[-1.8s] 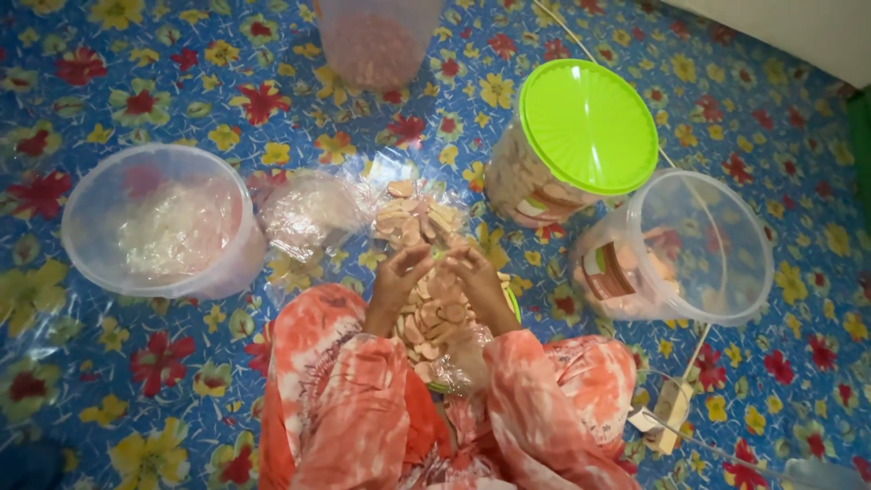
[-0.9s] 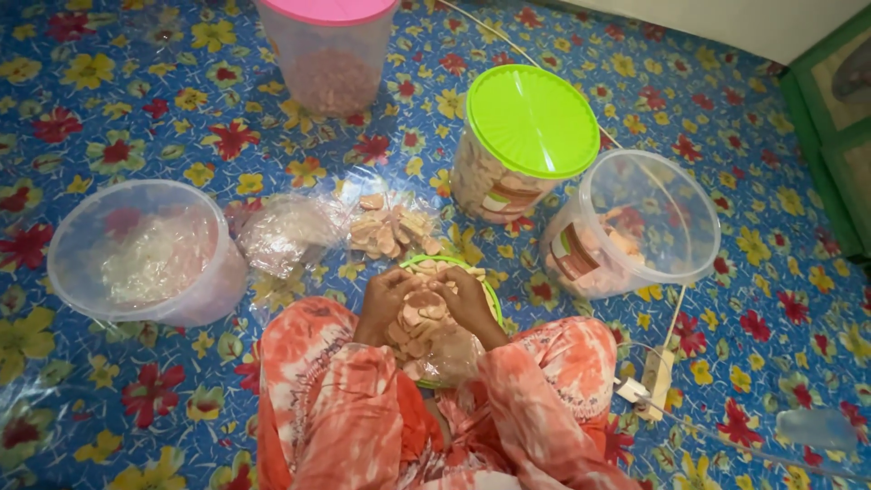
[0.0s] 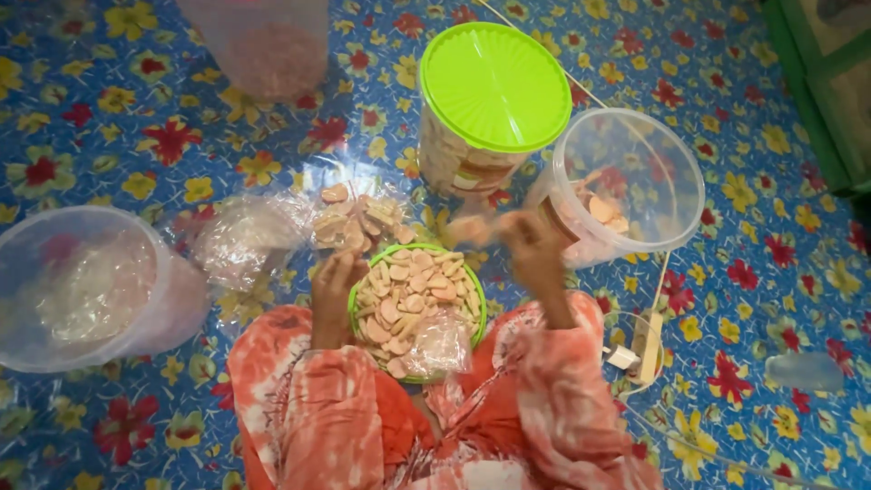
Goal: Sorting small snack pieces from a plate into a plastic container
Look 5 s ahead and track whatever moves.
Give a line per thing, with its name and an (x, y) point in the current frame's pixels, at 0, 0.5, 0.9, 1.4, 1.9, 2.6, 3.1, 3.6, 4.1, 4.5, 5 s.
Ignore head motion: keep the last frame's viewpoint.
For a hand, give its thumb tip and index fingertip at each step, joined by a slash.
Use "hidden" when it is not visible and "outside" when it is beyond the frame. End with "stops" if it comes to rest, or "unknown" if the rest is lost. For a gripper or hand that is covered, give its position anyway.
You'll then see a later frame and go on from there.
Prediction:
small clear snack packet: hidden hidden hidden (367, 222) (397, 219) (393, 248) (402, 261) (405, 274) (399, 284) (396, 281) (512, 207)
left hand: (346, 255)/(356, 248) (340, 254)/(347, 249) (318, 258)/(285, 244) (328, 256)/(322, 249) (328, 253)/(325, 247) (370, 266)/(350, 238) (352, 275)/(309, 249) (387, 271)/(386, 269) (386, 271)/(386, 271) (380, 267)/(382, 274) (346, 254)/(356, 250)
right hand: (499, 224)/(500, 221) (613, 188)/(624, 173) (424, 230)/(420, 223) (360, 221)/(363, 215) (399, 207)/(397, 207) (420, 237)/(416, 237) (443, 246)/(441, 248) (415, 265)/(412, 265) (396, 275)/(399, 270) (399, 275)/(403, 273) (549, 213)/(548, 209)

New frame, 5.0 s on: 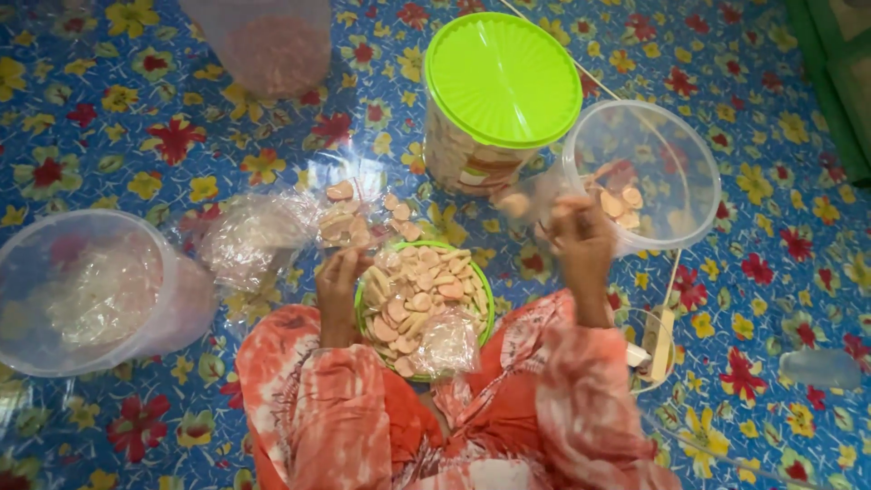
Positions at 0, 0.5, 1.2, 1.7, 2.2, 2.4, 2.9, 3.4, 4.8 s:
small clear snack packet: (520, 203) (618, 201) (618, 201) (618, 201) (618, 201) (618, 201) (618, 201) (618, 201) hidden
small clear snack packet: hidden hidden (401, 264) (372, 259) (383, 255) (388, 255) (392, 263) (400, 266) (630, 205)
left hand: (352, 253)/(363, 248) (343, 253)/(350, 252) (339, 265)/(332, 256) (351, 268)/(340, 256) (363, 260)/(359, 252) (376, 263)/(373, 254) (381, 272)/(380, 276) (396, 290)/(389, 260) (350, 264)/(341, 253)
right hand: (559, 210)/(558, 206) (629, 221)/(642, 204) (412, 275)/(409, 262) (382, 255)/(381, 245) (384, 257)/(385, 247) (393, 261)/(392, 252) (391, 281)/(394, 277) (410, 279)/(415, 276) (531, 196)/(553, 189)

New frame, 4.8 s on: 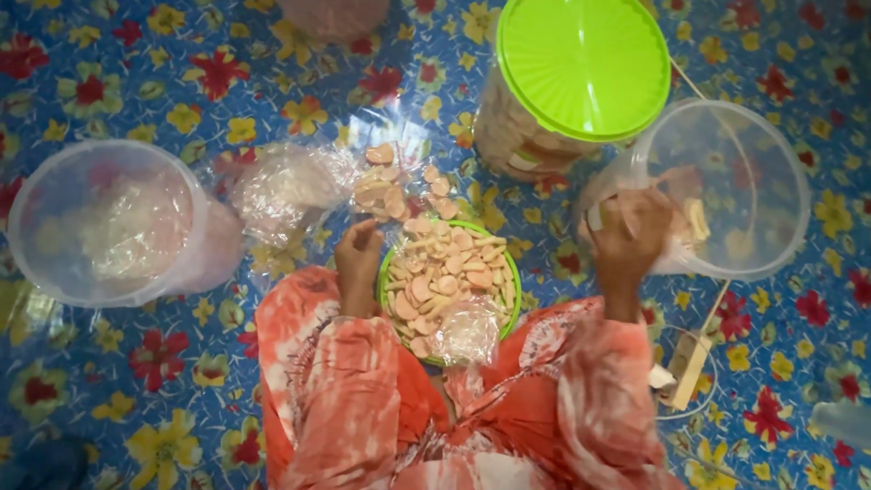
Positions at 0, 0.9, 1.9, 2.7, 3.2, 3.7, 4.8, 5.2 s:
small clear snack packet: hidden (420, 252) (425, 281) (478, 258) (700, 187) hidden hidden hidden
small clear snack packet: hidden hidden hidden hidden hidden hidden (433, 255) (432, 276)
left hand: (382, 235)/(374, 222) (408, 242)/(408, 225) (426, 263)/(425, 260) (408, 245)/(416, 243) (413, 241)/(419, 237) (391, 232)/(392, 227) (417, 254)/(409, 233) (427, 268)/(428, 260)
right hand: (596, 201)/(623, 197) (433, 251)/(430, 241) (428, 268)/(431, 264) (507, 257)/(508, 257) (743, 177)/(746, 172) (622, 193)/(630, 193) (441, 263)/(452, 257) (434, 275)/(440, 259)

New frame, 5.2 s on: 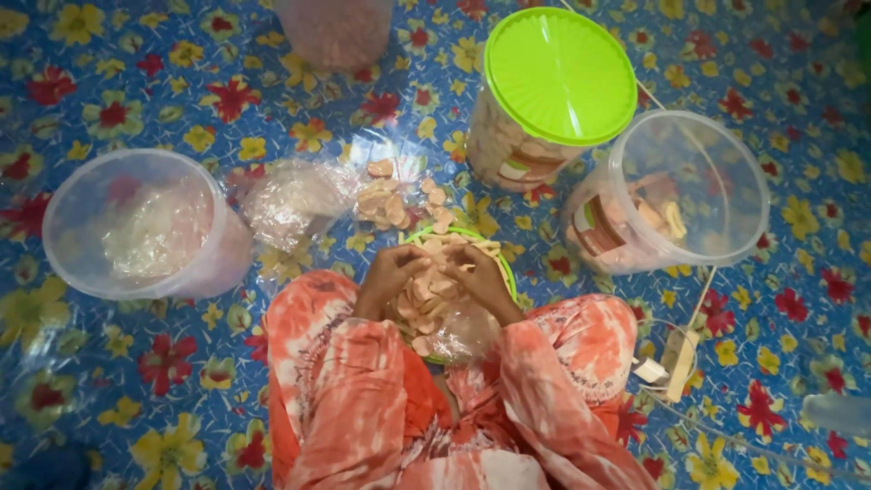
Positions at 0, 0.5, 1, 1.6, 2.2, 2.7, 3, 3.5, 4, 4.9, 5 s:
small clear snack packet: (435, 269) (438, 281) (440, 283) (556, 205) hidden hidden hidden hidden hidden hidden hidden
small clear snack packet: hidden hidden hidden hidden hidden hidden (377, 201) (366, 193) (402, 210) (423, 242) (422, 241)
left hand: (431, 260)/(432, 254) (439, 271)/(439, 260) (436, 268)/(428, 264) (396, 229)/(403, 225) (395, 227)/(399, 223) (348, 226)/(350, 223) (339, 226)/(340, 222) (340, 226)/(342, 220) (370, 215)/(363, 205) (415, 246)/(392, 231) (424, 256)/(404, 235)
right hand: (437, 269)/(442, 254) (441, 275)/(443, 267) (449, 267)/(452, 264) (581, 208)/(585, 206) (667, 216)/(671, 210) (509, 205)/(507, 200) (425, 213)/(418, 206) (376, 219)/(364, 209) (417, 202)/(418, 186) (446, 259)/(450, 246) (450, 251)/(455, 241)

